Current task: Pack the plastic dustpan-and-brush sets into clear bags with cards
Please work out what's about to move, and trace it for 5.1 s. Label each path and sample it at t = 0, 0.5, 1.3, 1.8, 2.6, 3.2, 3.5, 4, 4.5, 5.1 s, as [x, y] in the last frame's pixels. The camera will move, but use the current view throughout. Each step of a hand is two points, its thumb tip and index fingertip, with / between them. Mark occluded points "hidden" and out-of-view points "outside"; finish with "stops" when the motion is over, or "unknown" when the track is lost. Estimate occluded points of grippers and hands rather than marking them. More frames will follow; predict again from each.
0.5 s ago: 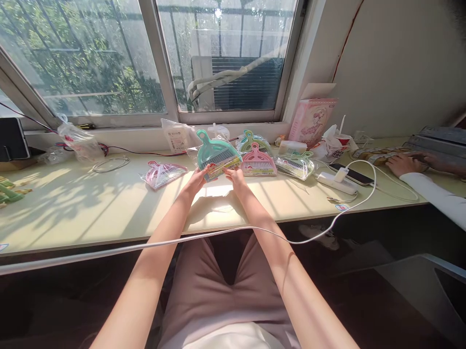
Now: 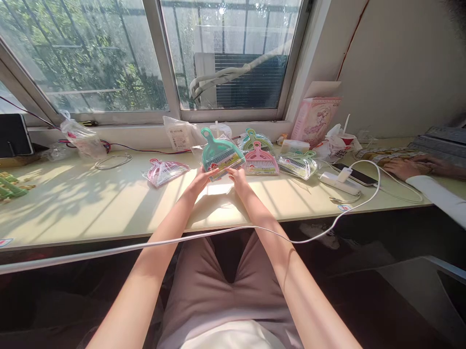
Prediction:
left hand: [222, 168]/[219, 164] [222, 167]/[220, 162] [226, 170]/[223, 164] [227, 170]/[224, 167] [226, 170]/[223, 165] [227, 172]/[225, 168] [227, 172]/[224, 168] [225, 172]/[223, 168] [228, 172]/[229, 169] [222, 169]/[221, 166]

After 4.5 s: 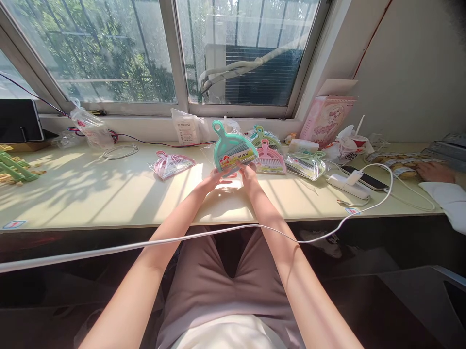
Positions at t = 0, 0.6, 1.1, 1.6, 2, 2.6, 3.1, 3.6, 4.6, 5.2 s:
left hand: [235, 167]/[235, 165] [229, 165]/[227, 162] stops
right hand: [235, 160]/[241, 153] [234, 161]/[239, 155] [234, 162]/[238, 156] [235, 163]/[239, 156] [235, 163]/[239, 156] [246, 151]/[241, 154] [245, 152]/[242, 155] [247, 157]/[243, 155] [234, 160]/[238, 156] [235, 161]/[239, 157]

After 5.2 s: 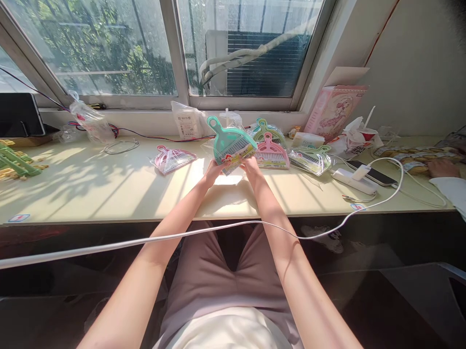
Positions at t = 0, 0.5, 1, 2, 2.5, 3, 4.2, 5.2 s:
teal dustpan-and-brush set in clear bag with card: [234, 146] [234, 147] [234, 147] [233, 148] [234, 148] [234, 148] [224, 148] [220, 157]
left hand: [232, 163]/[230, 159] [233, 163]/[231, 160] [232, 162]/[230, 160] [232, 160]/[231, 157] [233, 162]/[230, 159] [233, 161]/[228, 161] [220, 158]/[218, 157] [211, 162]/[210, 159]

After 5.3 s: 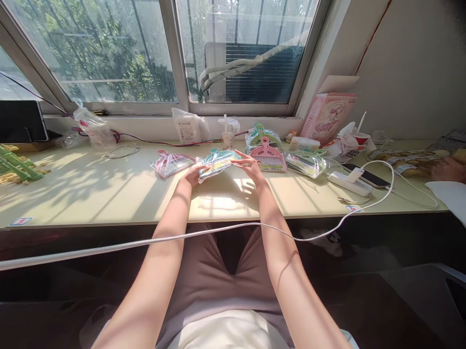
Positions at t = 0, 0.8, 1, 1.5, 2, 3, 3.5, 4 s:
teal dustpan-and-brush set in clear bag with card: [218, 162] [222, 165] [223, 165] [227, 163] [230, 165] [227, 153] [225, 156] [224, 160]
right hand: [230, 162]/[233, 161] [236, 159]/[234, 163] [237, 159]/[234, 162] [238, 157]/[245, 150] [248, 162]/[247, 157] [232, 159]/[242, 151] unknown

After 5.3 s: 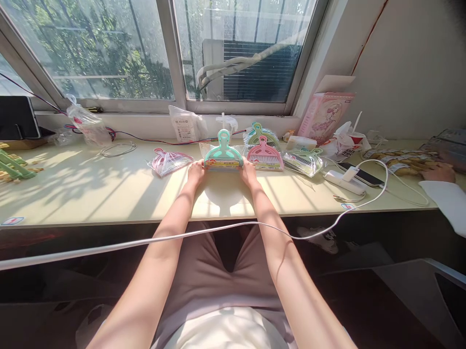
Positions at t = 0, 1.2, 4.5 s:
teal dustpan-and-brush set in clear bag with card: [223, 155] [180, 153] [174, 160]
pink dustpan-and-brush set with card: [264, 156] [265, 155] [223, 161]
left hand: [207, 167]/[208, 166] [174, 167]/[165, 161] [207, 157]/[209, 161]
right hand: [238, 167]/[235, 160] [248, 164]/[244, 155] [233, 164]/[237, 158]

